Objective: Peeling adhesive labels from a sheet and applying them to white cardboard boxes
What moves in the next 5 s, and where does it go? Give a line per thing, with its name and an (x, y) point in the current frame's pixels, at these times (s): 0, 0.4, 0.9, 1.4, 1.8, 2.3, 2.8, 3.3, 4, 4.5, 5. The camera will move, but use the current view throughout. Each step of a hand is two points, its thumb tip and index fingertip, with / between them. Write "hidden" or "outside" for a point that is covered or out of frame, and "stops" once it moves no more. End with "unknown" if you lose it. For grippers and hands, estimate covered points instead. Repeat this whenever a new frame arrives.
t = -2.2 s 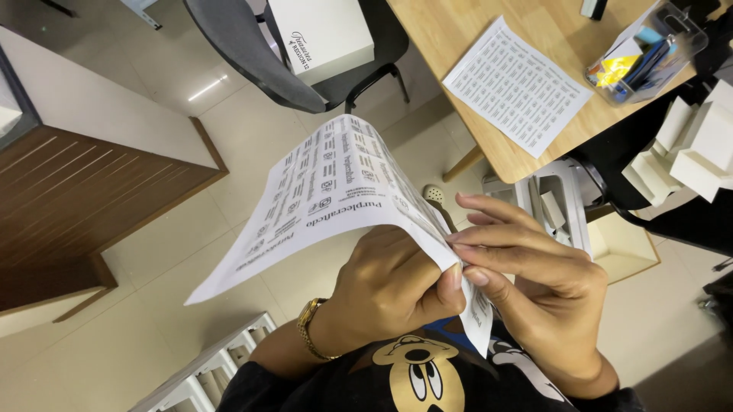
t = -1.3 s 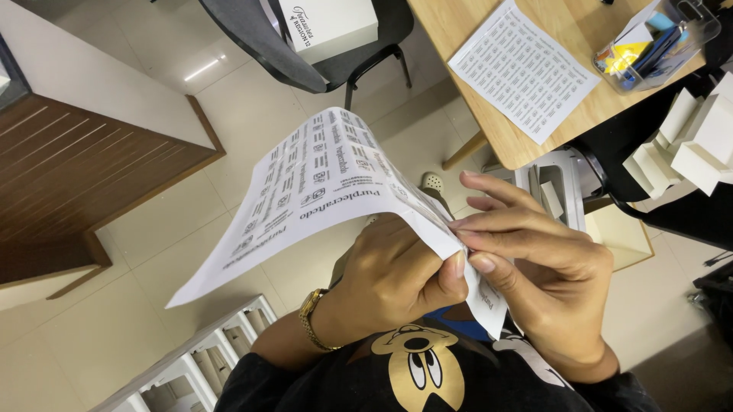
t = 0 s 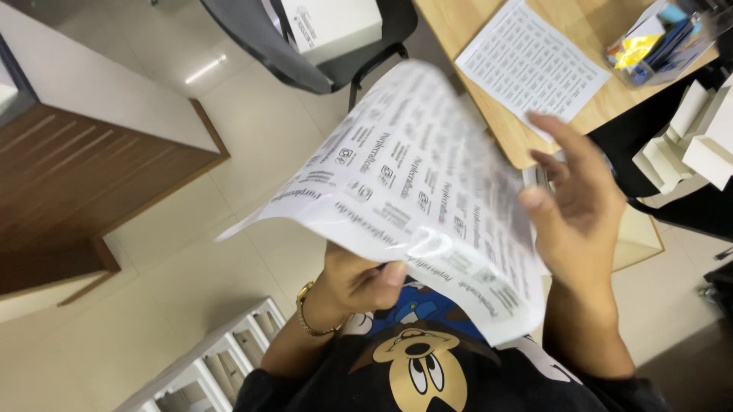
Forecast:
printed label sheet: (407, 189) (483, 87) (612, 17) outside outside outside outside outside outside outside outside
left hand: (402, 258)/(377, 273) (463, 214)/(452, 209) (497, 172)/(506, 164) outside outside outside outside outside outside outside outside
right hand: (529, 194)/(543, 124) (539, 169)/(552, 138) (658, 64)/(664, 51) outside outside outside outside outside outside outside outside

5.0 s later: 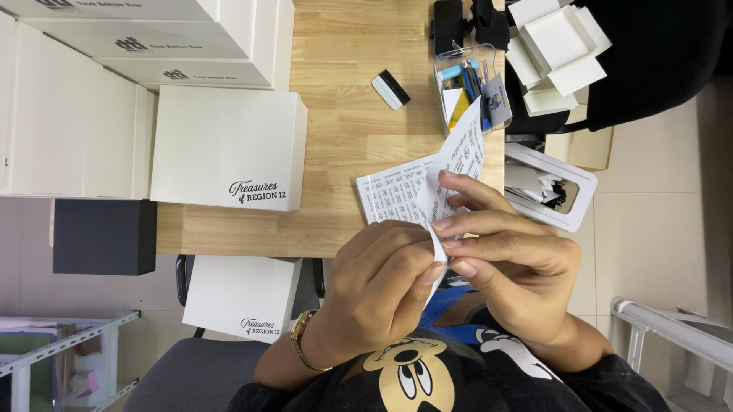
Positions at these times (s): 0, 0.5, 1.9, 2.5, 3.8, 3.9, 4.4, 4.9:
printed label sheet: (452, 174) (432, 159) (281, 253) (298, 249) (580, 198) (570, 179) (494, 127) (462, 169)
thin stack of label sheets: (401, 195) (401, 195) (401, 195) (401, 195) (419, 208) (413, 214) (472, 227) (471, 184)
left hand: (435, 266)/(437, 259) (411, 239)/(408, 233) (255, 298)/(269, 303) (266, 292)/(286, 287) (373, 239)/(370, 234) (363, 240)/(360, 234) (417, 220)/(431, 209) (423, 149)/(433, 131)
right hand: (458, 262)/(448, 253) (415, 234)/(414, 220) (291, 287)/(294, 281) (321, 265)/(325, 233) (636, 198)/(618, 183) (626, 172)/(604, 161) (529, 136)/(523, 136) (505, 177)/(490, 170)

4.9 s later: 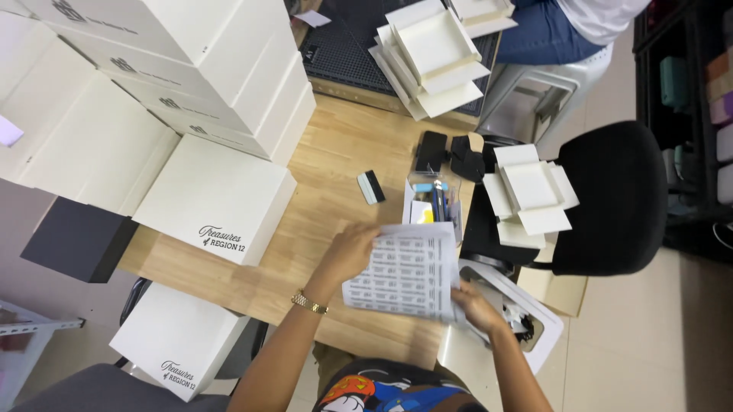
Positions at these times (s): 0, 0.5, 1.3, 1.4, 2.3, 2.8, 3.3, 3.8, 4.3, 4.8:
printed label sheet: (403, 272) (400, 289) (395, 249) (397, 251) (407, 243) (379, 277) (376, 303) (384, 300) (416, 295) (323, 288)
thin stack of label sheets: (391, 290) (410, 263) (448, 246) (452, 248) (401, 269) (378, 278) (375, 308) (382, 304) (263, 334) (263, 334)
left hand: (370, 245)/(384, 233) (334, 295)/(311, 223) (373, 286)/(350, 246) (367, 286)/(336, 242) (383, 275)/(363, 243) (357, 296)/(352, 280) (389, 339)/(378, 326) (387, 341)/(383, 338) (334, 299)/(323, 262) (282, 262)/(294, 249)
right hand: (441, 292)/(431, 282) (441, 300)/(433, 291) (426, 269)/(424, 261) (425, 270)/(423, 262) (430, 265)/(431, 253) (407, 298)/(401, 287) (415, 290)/(415, 279) (418, 287)/(419, 284) (448, 268)/(446, 256) (365, 268)/(379, 255)

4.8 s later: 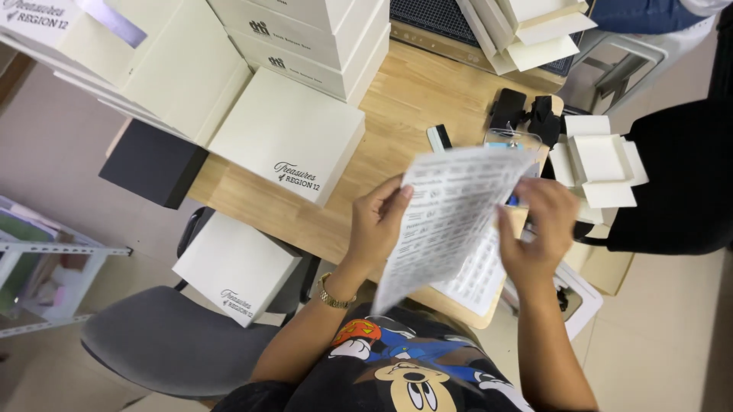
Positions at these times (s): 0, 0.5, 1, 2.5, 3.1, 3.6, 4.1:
printed label sheet: (449, 217) (378, 209) (317, 205) (308, 196) (316, 186) (303, 202) (304, 215)
left hand: (411, 188)/(419, 178) (341, 229)/(347, 227) (281, 221)/(285, 232) (279, 213)/(281, 223) (287, 209)/(294, 208) (288, 214)/(293, 218) (285, 228)/(290, 230)
right hand: (494, 202)/(516, 188) (361, 230)/(371, 204) (311, 233)/(316, 212) (304, 215)/(302, 204) (305, 203)/(300, 194) (301, 213)/(299, 205) (306, 226)/(303, 220)

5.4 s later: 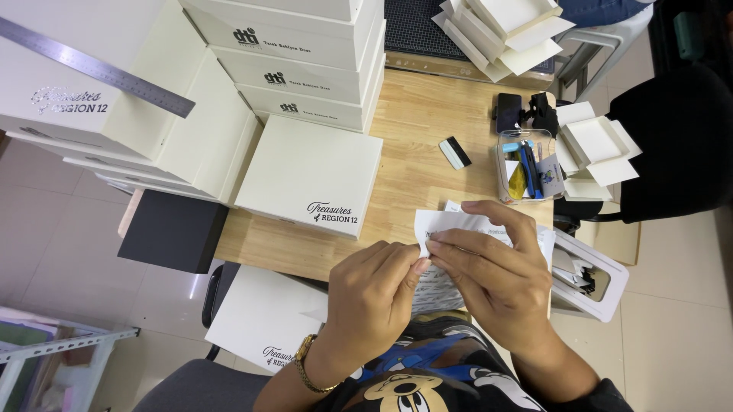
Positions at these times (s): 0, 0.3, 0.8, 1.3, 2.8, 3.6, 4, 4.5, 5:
printed label sheet: (441, 246) (437, 247) (439, 247) (449, 241) (436, 233) (420, 231) stops
left hand: (423, 259)/(419, 259) (422, 258)/(419, 261) (426, 256)/(423, 259) (431, 277)/(431, 274) (436, 302)/(444, 292) (432, 297)/(434, 289) (431, 293)/(435, 284) (437, 291)/(441, 284) (435, 290)/(440, 280)
right hand: (440, 255)/(433, 246) (441, 251)/(430, 249) (441, 247)/(432, 245) (446, 262)/(441, 257) (447, 307)/(451, 289) (451, 305)/(449, 288) (454, 297)/(451, 288) (459, 294)/(452, 286) (458, 291)/(450, 285)

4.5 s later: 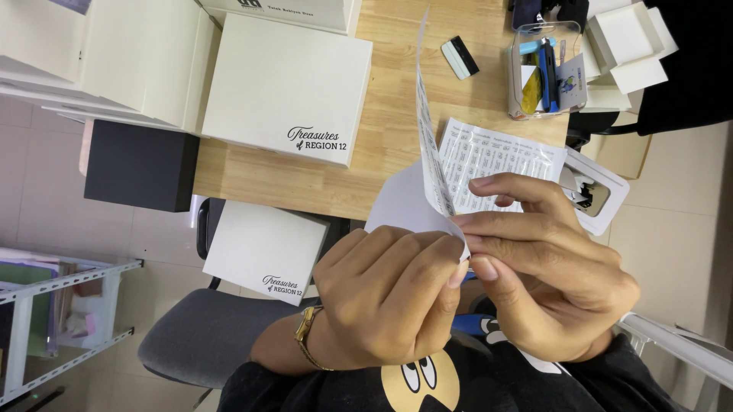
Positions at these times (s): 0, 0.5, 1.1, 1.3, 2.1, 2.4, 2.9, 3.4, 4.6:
printed label sheet: (428, 172) (425, 171) (422, 170) (421, 169) (423, 162) (424, 159) (429, 145) (354, 173) (522, 154)
thin stack of label sheets: (498, 162) (498, 162) (498, 162) (498, 162) (498, 162) (498, 162) (498, 162) (498, 162) outside
left hand: (453, 270)/(455, 250) (450, 270)/(452, 245) (442, 253)/(452, 237) (442, 253)/(450, 235) (443, 236)/(453, 224) (444, 234)/(453, 221) (447, 229)/(446, 217) (269, 187)/(261, 182) (539, 220)/(510, 177)
right hand: (474, 255)/(466, 244) (473, 252)/(462, 243) (469, 250)/(462, 231) (468, 245)/(459, 233) (468, 238)/(458, 226) (469, 232)/(462, 221) (463, 225)/(453, 212) (457, 220)/(481, 186) (666, 142)/(660, 123)

